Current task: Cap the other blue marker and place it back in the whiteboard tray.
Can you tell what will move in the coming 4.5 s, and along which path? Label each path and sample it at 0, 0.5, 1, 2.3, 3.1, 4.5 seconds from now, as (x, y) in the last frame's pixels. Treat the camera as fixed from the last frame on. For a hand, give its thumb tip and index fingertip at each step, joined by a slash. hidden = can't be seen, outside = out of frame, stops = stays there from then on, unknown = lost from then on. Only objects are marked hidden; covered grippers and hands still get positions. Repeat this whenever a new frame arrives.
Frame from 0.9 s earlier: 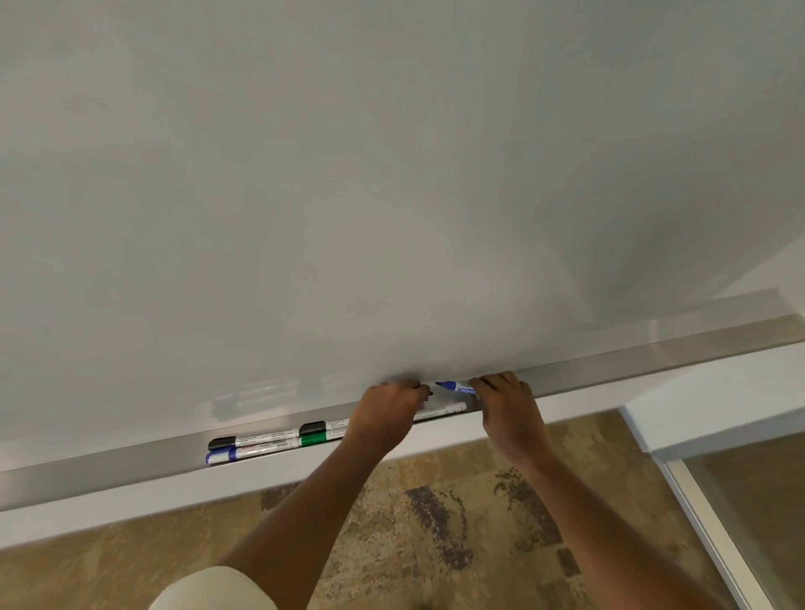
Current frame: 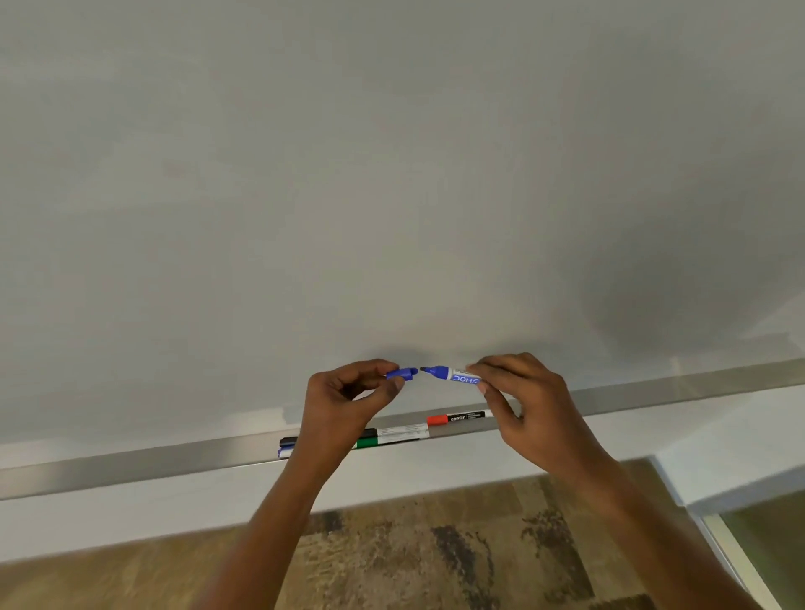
blue whiteboard marker: (458, 376) (433, 412) (435, 421) (460, 411) (461, 413) (454, 420)
blue marker cap: (401, 374) (394, 412) (404, 421) (439, 415) (440, 413) (434, 421)
left hand: (397, 380)/(396, 366) (392, 416)/(390, 399) (394, 421)/(396, 408) (433, 413)/(438, 406) (432, 411)/(436, 411) (443, 424)/(438, 412)
right hand: (485, 385)/(471, 365) (460, 416)/(442, 395) (458, 428)/(444, 406) (494, 414)/(481, 402) (493, 411)/(478, 403) (482, 423)/(471, 411)

